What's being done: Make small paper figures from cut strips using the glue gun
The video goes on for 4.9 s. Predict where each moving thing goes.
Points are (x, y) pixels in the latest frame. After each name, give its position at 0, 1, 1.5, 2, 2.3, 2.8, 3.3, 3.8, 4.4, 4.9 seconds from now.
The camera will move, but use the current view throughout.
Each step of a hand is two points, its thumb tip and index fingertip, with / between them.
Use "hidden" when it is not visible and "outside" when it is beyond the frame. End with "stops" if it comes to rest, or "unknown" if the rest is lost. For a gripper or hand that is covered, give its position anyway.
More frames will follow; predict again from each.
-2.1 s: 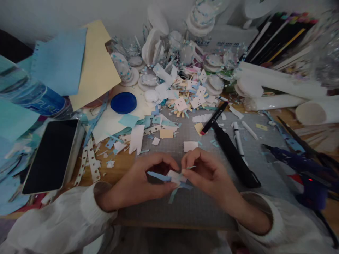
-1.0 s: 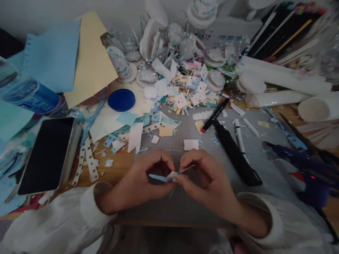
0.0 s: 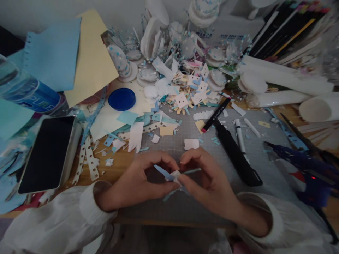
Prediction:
paper figure with blue and teal strips: (175, 176) (178, 169) (178, 173) (179, 173) (181, 169) (181, 171) (180, 172) (182, 169) (180, 169) (179, 171)
left hand: (177, 183)/(177, 172) (174, 166)/(170, 167) (165, 156)/(168, 157) (172, 161)/(168, 170) (159, 159)/(160, 158) (169, 167)/(166, 160) (164, 166)/(165, 162) (167, 165)/(172, 163) (172, 167)/(175, 168) (172, 166)/(173, 165)
right hand: (181, 175)/(183, 166) (178, 173)/(180, 168) (180, 175)/(178, 174) (181, 175)/(178, 176) (182, 172)/(179, 170) (180, 174)/(176, 173) (180, 176)/(174, 173) (180, 172)/(176, 170) (180, 172)/(179, 168) (178, 175)/(178, 171)

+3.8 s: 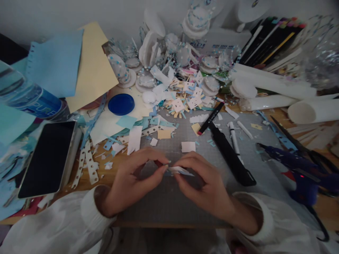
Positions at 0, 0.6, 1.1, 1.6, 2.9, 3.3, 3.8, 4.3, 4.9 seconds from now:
paper figure with blue and teal strips: (179, 171) (177, 170) (176, 173) (174, 174) (174, 171) (177, 170) (178, 162) (178, 172) (171, 165)
left hand: (165, 167)/(169, 165) (170, 169)/(172, 170) (170, 167)/(171, 167) (168, 170)/(171, 166) (168, 168)/(169, 171) (169, 169)/(171, 169) (167, 162)/(166, 167) (173, 175)/(173, 178) (169, 168)/(167, 178)
right hand: (177, 174)/(173, 171) (177, 174)/(176, 169) (175, 176)/(175, 172) (174, 179)/(174, 172) (179, 168)/(180, 170) (178, 174)/(181, 167) (186, 172)/(182, 171) (184, 182)/(177, 183) (219, 207)/(223, 187)

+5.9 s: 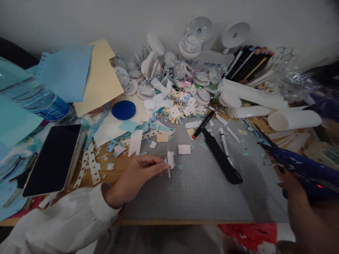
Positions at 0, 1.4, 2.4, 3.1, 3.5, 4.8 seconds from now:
paper figure with blue and teal strips: (171, 160) (183, 179) (165, 162) (164, 158) stops
blue hot glue gun: hidden (194, 148) (245, 155) (212, 171) (212, 172) (216, 175)
left hand: (168, 165)/(168, 173) (174, 179)/(170, 178) (165, 164)/(162, 172) (164, 162)/(161, 170) stops

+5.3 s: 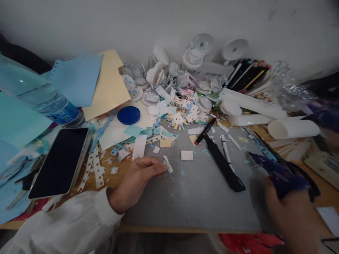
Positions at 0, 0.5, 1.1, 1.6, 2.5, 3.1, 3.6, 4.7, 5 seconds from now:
paper figure with blue and teal strips: (168, 165) (168, 169) (168, 165) (180, 159) (175, 170) (176, 171) (174, 173) stops
left hand: (169, 166)/(166, 174) (170, 169)/(165, 177) (166, 161)/(164, 173) (158, 164)/(157, 178) (166, 172)/(171, 166) (166, 171)/(171, 170) (168, 172)/(168, 171) (172, 172)/(173, 173) (172, 173)/(172, 175)
right hand: (266, 177)/(272, 171) (203, 219)/(211, 195) (172, 175)/(166, 165) (185, 166)/(183, 163) (177, 174)/(177, 176) (177, 174)/(177, 175) (174, 177)/(175, 177) (174, 179)/(174, 180) (174, 178)/(174, 180)

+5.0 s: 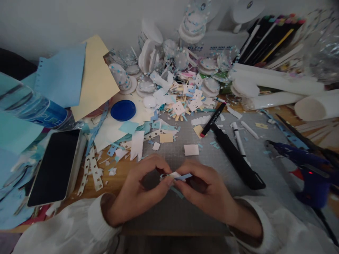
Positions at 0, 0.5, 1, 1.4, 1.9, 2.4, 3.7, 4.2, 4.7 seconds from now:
paper figure with blue and teal strips: (174, 176) (173, 176) (173, 177) (171, 176) (168, 172) (167, 177) stops
blue hot glue gun: (305, 166) (305, 166) (305, 166) (305, 166) (305, 166) (305, 166) (305, 166) (316, 166) hidden
white paper rectangle: (191, 150) (191, 150) (191, 150) (191, 150) (191, 150) (191, 150) (156, 190) (153, 176) (153, 190)
left hand: (171, 176)/(172, 178) (172, 176)/(173, 177) (173, 174)/(174, 178) (164, 177)/(174, 168) (126, 166)/(133, 176) (123, 178)/(122, 195) (131, 232)/(149, 206) (140, 216)/(140, 188) (134, 232)/(141, 201)
right hand: (175, 181)/(175, 184) (175, 179)/(175, 180) (175, 181)/(174, 183) (175, 178)/(175, 177) (172, 173)/(174, 167) (203, 165)/(196, 157) unknown

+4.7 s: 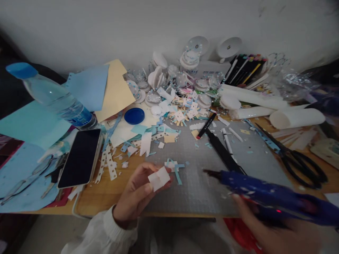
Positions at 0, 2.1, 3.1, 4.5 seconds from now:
blue hot glue gun: hidden (227, 223) (229, 214) (277, 167)
white paper rectangle: (159, 179) (165, 201) (161, 196) (175, 175)
left hand: (153, 187)/(156, 172) (162, 234)/(167, 184) (156, 218)/(162, 179) (184, 193)/(193, 165)

